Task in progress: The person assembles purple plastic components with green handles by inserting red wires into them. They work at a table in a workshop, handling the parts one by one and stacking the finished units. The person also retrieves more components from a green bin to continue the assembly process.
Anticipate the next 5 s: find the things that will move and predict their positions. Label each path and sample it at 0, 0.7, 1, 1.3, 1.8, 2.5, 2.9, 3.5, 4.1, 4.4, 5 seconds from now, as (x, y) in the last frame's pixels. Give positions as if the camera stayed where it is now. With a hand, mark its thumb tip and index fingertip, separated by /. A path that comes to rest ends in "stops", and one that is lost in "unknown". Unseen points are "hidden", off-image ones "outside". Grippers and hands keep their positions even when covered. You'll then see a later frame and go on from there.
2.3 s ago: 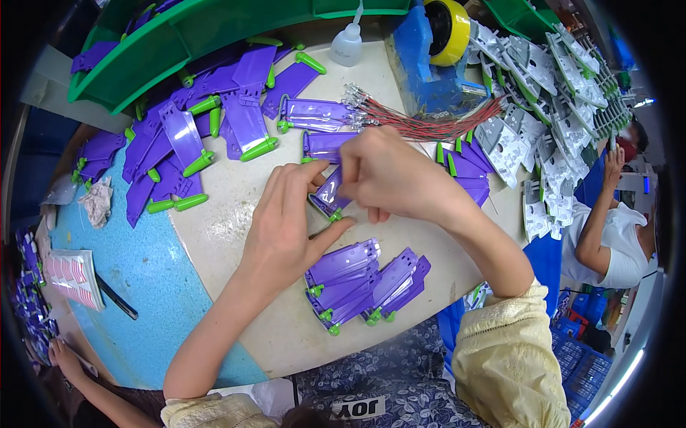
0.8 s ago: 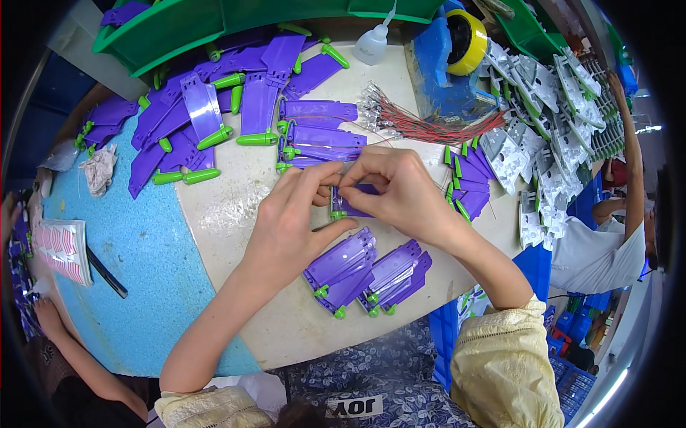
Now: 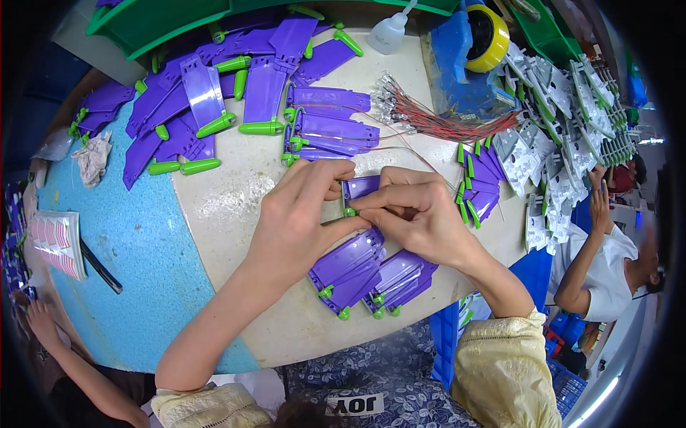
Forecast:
purple plastic wing with green tip: (361, 193) (370, 173) (369, 172) (366, 172) (366, 171) (340, 116) stops
purple plastic wing with green tip: (347, 258) (347, 258) (347, 258) (347, 258) (347, 258) (353, 249) (358, 210) (361, 205) (373, 181) stops
thin red wire with LED: (416, 156) (392, 148) (403, 176) (401, 175) (400, 163) (404, 173) (404, 173) (404, 173) hidden hidden hidden
thin red wire with LED: hidden hidden hidden hidden hidden hidden hidden (438, 281) (387, 163) (413, 166) (413, 154)
left hand: (361, 220)/(351, 170) (355, 227)/(340, 206) (356, 229)/(333, 206) (357, 229)/(350, 188) (354, 214)/(359, 181) (331, 276)/(345, 253) (350, 234)/(355, 183) (355, 235)/(350, 186) (356, 232)/(347, 212) (356, 233)/(347, 209) (361, 222)/(373, 161)
right hand: (367, 214)/(354, 202) (390, 168)/(399, 159) (498, 86)/(495, 97) (490, 112)/(489, 128) (378, 197)/(367, 180) (584, 190)/(600, 158) (369, 217)/(364, 208) (371, 221)/(361, 214) (388, 174)/(397, 170) (509, 78)/(506, 91) (388, 220)/(368, 202)

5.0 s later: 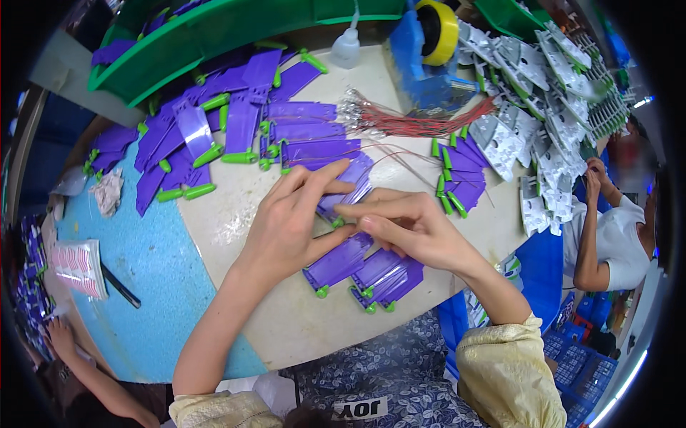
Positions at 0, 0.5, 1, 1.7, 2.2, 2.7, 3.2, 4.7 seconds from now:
purple plastic wing with green tip: (346, 187) (334, 182) (313, 165) stops
purple plastic wing with green tip: (338, 263) (338, 263) (336, 215) (354, 217) (351, 207) (342, 208) (351, 205) (359, 185)
thin red wire with LED: (386, 156) (369, 158) (364, 164) (364, 164) (364, 164) (364, 164) (364, 164) hidden
thin red wire with LED: hidden hidden (364, 122) (350, 205) (350, 224) (348, 221) (346, 218) (404, 165)
left hand: (347, 227)/(346, 169) (328, 212)/(336, 188) (326, 245)/(333, 218) (349, 236)/(332, 178) (350, 231)/(335, 190) (344, 229)/(336, 192) (349, 231)/(338, 192) (352, 236)/(323, 223)
right hand: (365, 220)/(347, 206) (367, 95)/(369, 93) (363, 94)/(365, 95) (348, 213)/(349, 209) (367, 222)/(356, 215) (351, 219)/(347, 213) (359, 217)/(349, 207) (465, 73)/(460, 87)

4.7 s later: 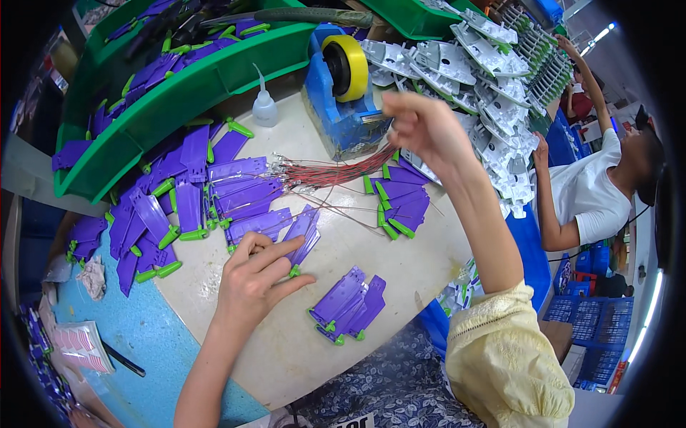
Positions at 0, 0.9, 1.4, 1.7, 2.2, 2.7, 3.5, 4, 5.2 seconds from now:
purple plastic wing with green tip: (301, 235) (284, 237) (272, 228) stops
purple plastic wing with green tip: (338, 297) (338, 297) (320, 277) (299, 276) (302, 271) (309, 245) (302, 246) (301, 247) (282, 232)
thin red wire with LED: (338, 208) (311, 196) (316, 207) (316, 207) (316, 207) hidden hidden hidden hidden
left hand: (308, 281)/(279, 276) (296, 263)/(291, 238) (304, 290)/(293, 270) (306, 294)/(290, 259) (311, 290)/(289, 264) (311, 289)/(297, 275) (312, 291)/(288, 284) (311, 283)/(297, 259) (311, 301)/(319, 273)
right hand: (379, 100)/(379, 115) (304, 163)/(304, 156) (343, 213)/(334, 188) (308, 278)/(306, 272) (311, 276)/(300, 273) (323, 241)/(327, 238) (368, 139)/(380, 153) (320, 267)/(306, 254) (477, 237)/(486, 223)

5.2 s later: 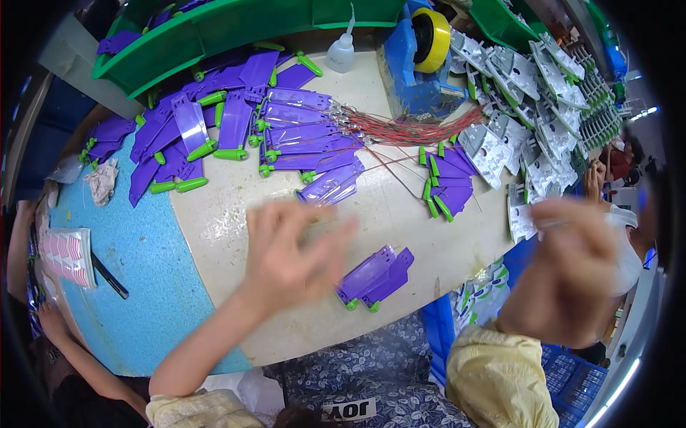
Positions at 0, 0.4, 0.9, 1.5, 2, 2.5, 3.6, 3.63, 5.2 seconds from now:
purple plastic wing with green tip: (367, 275) (336, 226) (340, 225) (348, 201) (344, 204) (345, 199) (331, 177) stops
purple plastic wing with green tip: (390, 277) (390, 277) (390, 277) (390, 277) (390, 277) (390, 277) (390, 277) (390, 277) (344, 222)
thin red wire with LED: (552, 224) (495, 233) (447, 239) (363, 189) (390, 194) (383, 191) (373, 184) stops
left hand: (333, 258)/(352, 228) (329, 245)/(330, 209) (337, 249)/(326, 204) (342, 247)/(326, 232) (337, 247)/(320, 235) (336, 238)/(337, 211) (341, 253)/(333, 228) (340, 253)/(333, 232) (338, 247)/(326, 207)
right hand: (535, 222)/(551, 206) (349, 235)/(347, 228) (345, 243)/(336, 236) (368, 184)/(376, 177) (444, 99)/(443, 115) (356, 227)/(341, 210) (355, 242)/(356, 233) (355, 243)/(356, 235) (349, 237)/(339, 230)

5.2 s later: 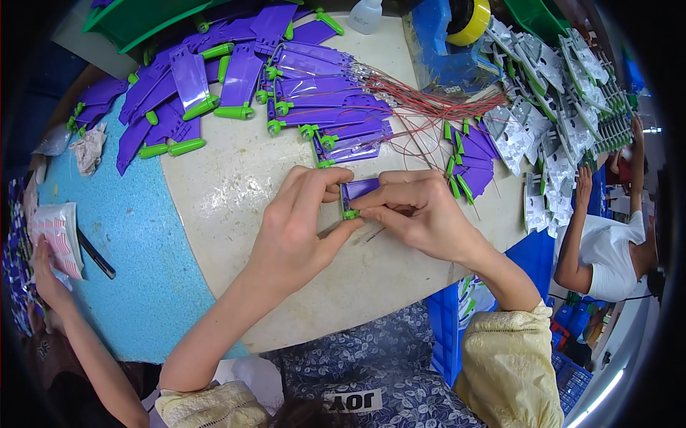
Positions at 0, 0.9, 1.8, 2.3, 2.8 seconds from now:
purple plastic wing with green tip: (361, 196) (361, 179) (359, 178) (367, 180) (366, 177)
thin red wire with LED: (359, 213) (399, 145) (408, 178) stops
left hand: (353, 223)/(345, 178) (352, 225)/(335, 209) (350, 223)/(350, 184) (359, 222)/(371, 150) (352, 217)/(353, 190)
right hand: (367, 212)/(358, 204) (378, 177)/(387, 172) (471, 88)/(465, 103) (415, 207)/(375, 194) (372, 216)/(359, 187)

